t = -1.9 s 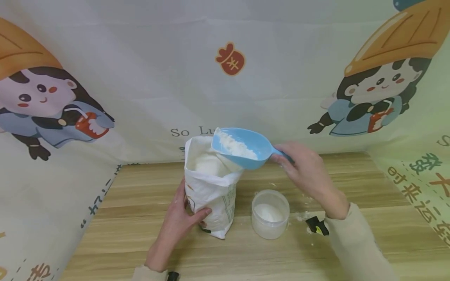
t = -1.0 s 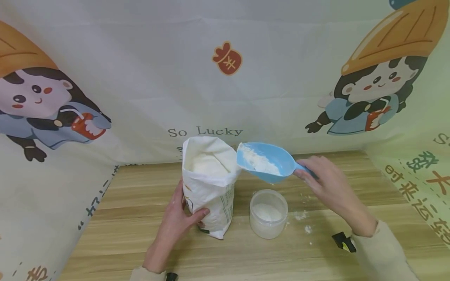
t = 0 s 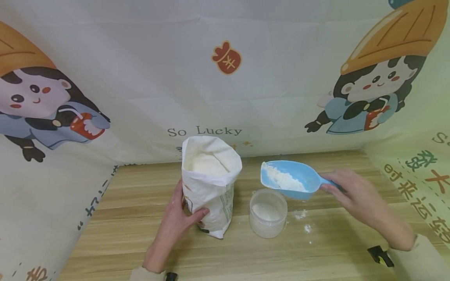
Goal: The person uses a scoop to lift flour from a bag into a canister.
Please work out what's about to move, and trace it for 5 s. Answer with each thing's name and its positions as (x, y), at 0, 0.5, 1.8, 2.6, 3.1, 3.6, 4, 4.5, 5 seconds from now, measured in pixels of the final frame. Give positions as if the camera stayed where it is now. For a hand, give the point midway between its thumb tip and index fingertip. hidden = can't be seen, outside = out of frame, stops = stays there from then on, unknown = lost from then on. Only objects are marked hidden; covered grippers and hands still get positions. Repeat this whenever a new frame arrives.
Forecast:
blue plastic scoop: (295, 179) (302, 187) (297, 195) (294, 196) (290, 196) (289, 195) (287, 194) stops
right hand: (306, 180) (314, 187) (308, 188) (303, 188) (297, 186) (292, 186) (293, 182) stops

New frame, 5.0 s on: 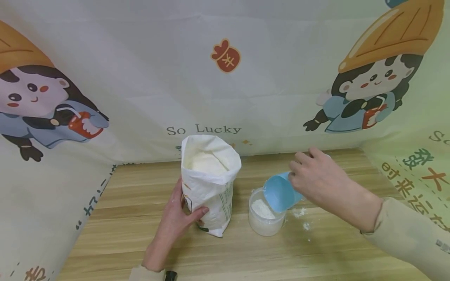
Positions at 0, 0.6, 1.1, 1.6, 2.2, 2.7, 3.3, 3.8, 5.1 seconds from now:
blue plastic scoop: (283, 191) (289, 192) (290, 190) (290, 187) (287, 184) (278, 172) (263, 161) (253, 156) (233, 147)
right hand: (293, 179) (296, 183) (300, 182) (303, 183) (300, 184) (293, 176) (280, 165) (273, 159) (249, 141)

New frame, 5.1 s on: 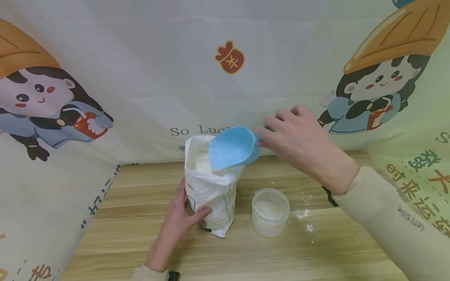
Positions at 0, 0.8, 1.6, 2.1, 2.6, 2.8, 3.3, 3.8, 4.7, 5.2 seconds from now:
blue plastic scoop: (237, 148) (228, 156) (230, 164) (224, 166) (219, 167) (217, 167) (214, 168) (214, 166) (220, 162) (221, 158)
right hand: (253, 142) (244, 143) (241, 152) (234, 156) (229, 160) (228, 162) (226, 167) (224, 166) (233, 160) (238, 159)

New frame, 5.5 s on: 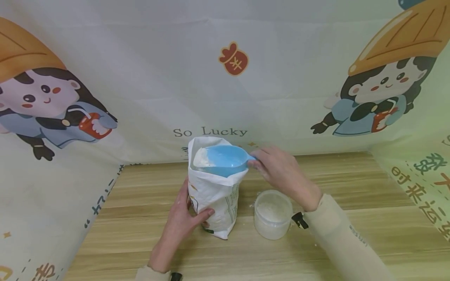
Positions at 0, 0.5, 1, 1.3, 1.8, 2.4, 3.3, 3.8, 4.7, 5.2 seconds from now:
blue plastic scoop: (225, 158) (226, 157) (228, 155) (230, 152) (238, 146) (255, 147) (277, 162) (291, 172) (300, 193) (299, 197)
right hand: (241, 161) (243, 160) (243, 158) (246, 155) (255, 152) (271, 155) (293, 169) (305, 176) (312, 187) (309, 190)

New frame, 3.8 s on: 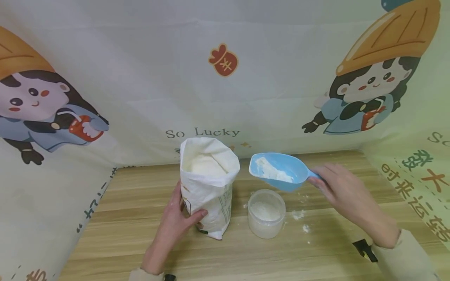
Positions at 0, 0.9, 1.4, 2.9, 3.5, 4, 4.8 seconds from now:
blue plastic scoop: (283, 171) (292, 191) (291, 196) (286, 194) (283, 194) stops
right hand: (296, 175) (304, 186) (301, 188) (293, 185) (294, 180) (293, 179) (291, 184)

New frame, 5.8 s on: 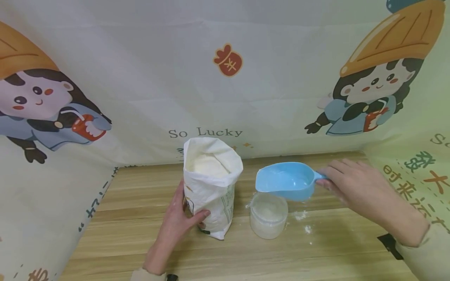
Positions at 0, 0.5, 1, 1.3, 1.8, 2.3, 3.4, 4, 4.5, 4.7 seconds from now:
blue plastic scoop: (290, 180) (285, 168) (272, 160) (260, 158) (246, 151) (240, 151) (227, 158) (223, 160) (220, 168) (218, 168)
right hand: (306, 176) (303, 168) (290, 163) (279, 161) (264, 152) (259, 149) (240, 152) (235, 146) (230, 157) (230, 160)

